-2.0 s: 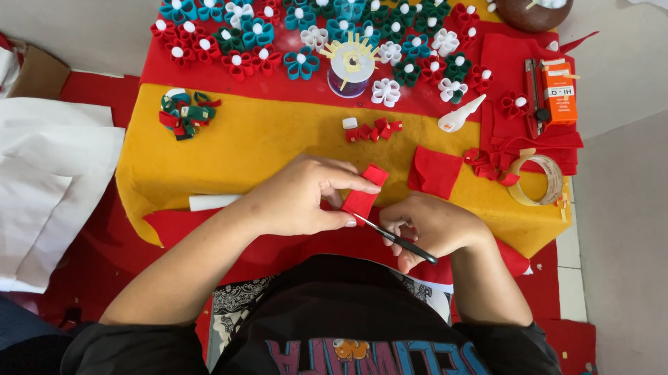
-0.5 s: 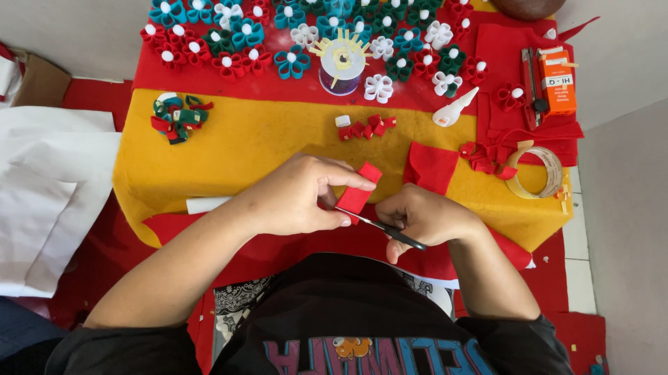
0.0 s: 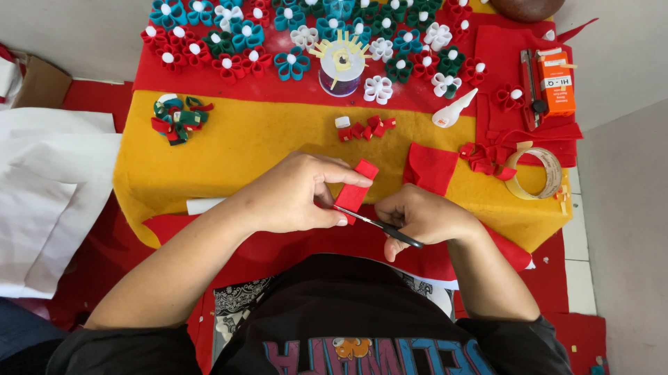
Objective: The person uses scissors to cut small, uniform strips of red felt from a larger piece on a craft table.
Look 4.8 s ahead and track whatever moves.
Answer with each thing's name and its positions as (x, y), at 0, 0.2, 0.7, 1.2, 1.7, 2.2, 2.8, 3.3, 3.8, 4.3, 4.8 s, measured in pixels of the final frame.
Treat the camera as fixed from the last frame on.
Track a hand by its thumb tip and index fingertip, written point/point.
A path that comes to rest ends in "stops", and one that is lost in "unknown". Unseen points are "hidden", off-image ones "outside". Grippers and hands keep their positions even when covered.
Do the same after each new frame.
black-handled scissors: (384, 228) (386, 230) (404, 176) (399, 157) (373, 149) (375, 151) (372, 150) (387, 149) (393, 180) (385, 224) (387, 232)
narrow folded red felt piece: (356, 190) (356, 189) (352, 158) (316, 130) (311, 142) (321, 150) (323, 151) (320, 147) (325, 154) (338, 182) (348, 190)
small red felt strip: hidden hidden (347, 190) (363, 168) stops
left hand: (338, 222)/(368, 185) (340, 222)/(372, 181) (346, 193)/(364, 145) (333, 177)/(328, 122) (315, 162)/(323, 131) (315, 159)/(331, 144) (318, 161)/(334, 146) (321, 168)/(333, 140) (324, 181)/(344, 151) (335, 207)/(359, 183) (338, 216)/(366, 191)
right hand: (382, 257)/(393, 237) (387, 266)/(385, 239) (363, 196)/(380, 175) (372, 171)/(385, 154) (364, 166)/(377, 155) (371, 170)/(380, 157) (363, 169)/(377, 157) (375, 173)/(391, 156) (373, 211)/(397, 180) (379, 265)/(378, 231) (385, 274)/(381, 240)

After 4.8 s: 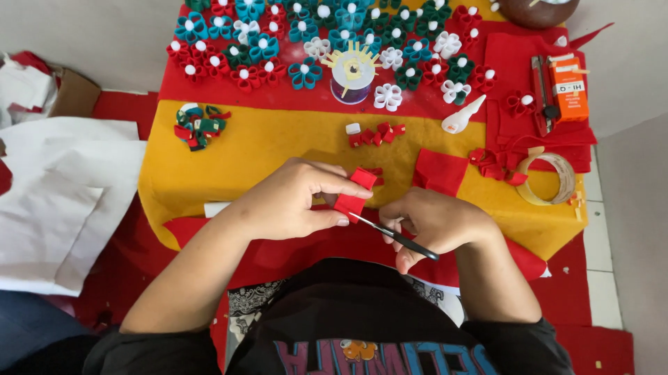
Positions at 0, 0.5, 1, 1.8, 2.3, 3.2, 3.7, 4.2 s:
black-handled scissors: (395, 235) (390, 234) (395, 234) (395, 233) (393, 227) (387, 223) (405, 208) (489, 171)
narrow folded red felt piece: (356, 194) (359, 196) (363, 195) (368, 194) (368, 190) (368, 191) (325, 167) (304, 148)
small red felt strip: hidden hidden hidden hidden hidden hidden (315, 192) (303, 173)
left hand: (346, 219)/(373, 195) (355, 227)/(379, 200) (357, 221)/(383, 196) (361, 223)/(387, 194) (360, 219)/(386, 189) (363, 223)/(389, 189) (323, 204)/(339, 165) (311, 183)/(319, 148)
right hand: (391, 277)/(388, 244) (388, 271)/(385, 242) (390, 273)/(389, 243) (390, 271)/(392, 238) (388, 259)/(396, 234) (385, 261)/(396, 233) (397, 245)/(408, 214) (467, 194)/(506, 177)

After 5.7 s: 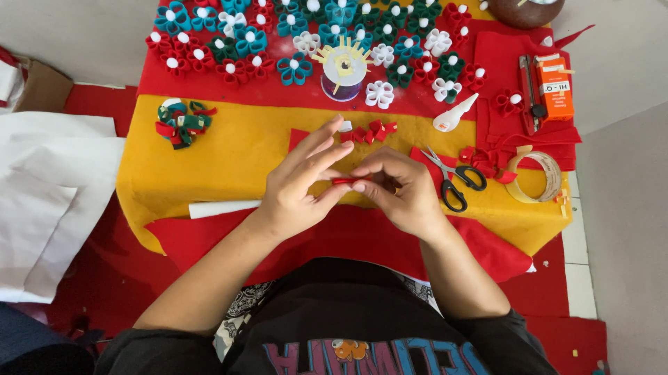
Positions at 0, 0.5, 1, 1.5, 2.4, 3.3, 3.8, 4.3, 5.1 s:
small red felt strip: (345, 181) (361, 180) (367, 165) (364, 161) (366, 160) (364, 161) stops
left hand: (353, 177)/(351, 146) (354, 180)/(354, 156) (351, 171)/(349, 148) (356, 171)/(358, 166) (353, 170)/(350, 163) (344, 166)/(345, 160) (346, 167)/(347, 162) (344, 167)/(345, 160) (357, 165)/(355, 165)
right hand: (354, 183)/(354, 174) (367, 174)/(366, 176) (381, 164)/(380, 158) (376, 162)/(372, 157) (379, 162)/(380, 155) (371, 160)/(367, 158) (371, 160)/(367, 157) (372, 162)/(372, 162) (364, 179)/(362, 170)

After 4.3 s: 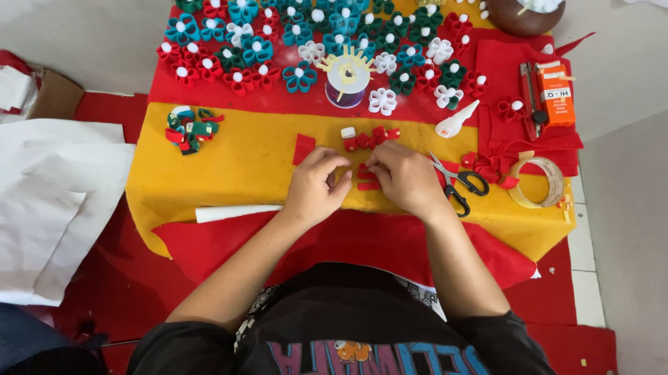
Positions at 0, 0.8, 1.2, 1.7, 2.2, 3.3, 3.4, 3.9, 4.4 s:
small red felt strip: (364, 168) (364, 170) (364, 191) (365, 187) (361, 185) (320, 152) (298, 138) (358, 182) (363, 198)
left hand: (346, 172)/(347, 166) (359, 170)/(357, 170) (361, 183)/(358, 175) (361, 190)/(366, 181) (355, 182)/(357, 178) (316, 149)/(324, 150) (291, 134)/(298, 136) (351, 175)/(350, 180) (359, 193)/(354, 198)
right hand: (374, 168)/(373, 168) (365, 184)/(363, 175) (366, 192)/(364, 190) (368, 189)/(371, 186) (378, 185)/(377, 176) (346, 212)/(354, 212) (350, 211)/(358, 211) (364, 198)/(366, 193) (362, 203)/(363, 197)

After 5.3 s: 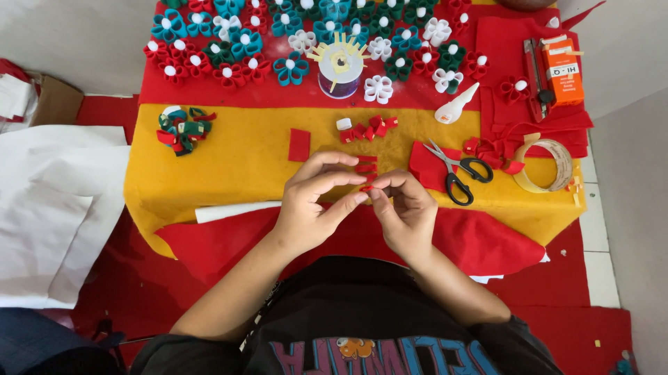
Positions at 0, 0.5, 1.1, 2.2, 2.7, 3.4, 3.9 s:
small red felt strip: (366, 190) (345, 165) (353, 165) (364, 153) stops
left hand: (367, 193)/(365, 177) (342, 167)/(341, 161) (350, 166)/(346, 165) (359, 157)/(358, 156) (357, 156)/(358, 155) (355, 161)/(352, 163) (357, 164)/(356, 164)
right hand: (373, 189)/(375, 187) (427, 162)/(426, 165) (438, 160)/(431, 169) (386, 164)/(372, 153) (384, 158)/(372, 153) (390, 160)/(374, 153) (389, 167)/(374, 153)

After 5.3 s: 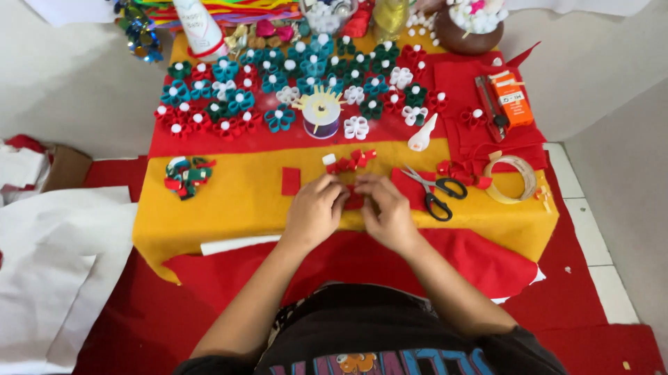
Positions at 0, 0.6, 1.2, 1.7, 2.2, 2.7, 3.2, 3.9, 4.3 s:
black-handled scissors: (433, 190) (433, 190) (436, 192) (430, 181) (396, 176) (438, 170) (417, 190) (421, 197) (422, 203)
wide folded red felt piece: (412, 189) (412, 189) (412, 189) (412, 189) (412, 189) (400, 189) (373, 217) (372, 218) (376, 233)
left hand: (346, 196)/(344, 195) (344, 194)/(343, 194) (343, 195)/(342, 194) (340, 194)/(339, 193) (341, 194)/(339, 192) (356, 214)/(337, 188) (348, 210)/(364, 219) (362, 221)/(362, 202) (365, 226)/(368, 217)
right hand: (368, 201)/(356, 193) (435, 201)/(427, 197) (441, 211)/(447, 191) (433, 194)/(438, 185) (404, 186)/(399, 174) (418, 177)/(448, 169) (394, 203)/(421, 193) (399, 211)/(422, 190) (391, 210)/(420, 207)

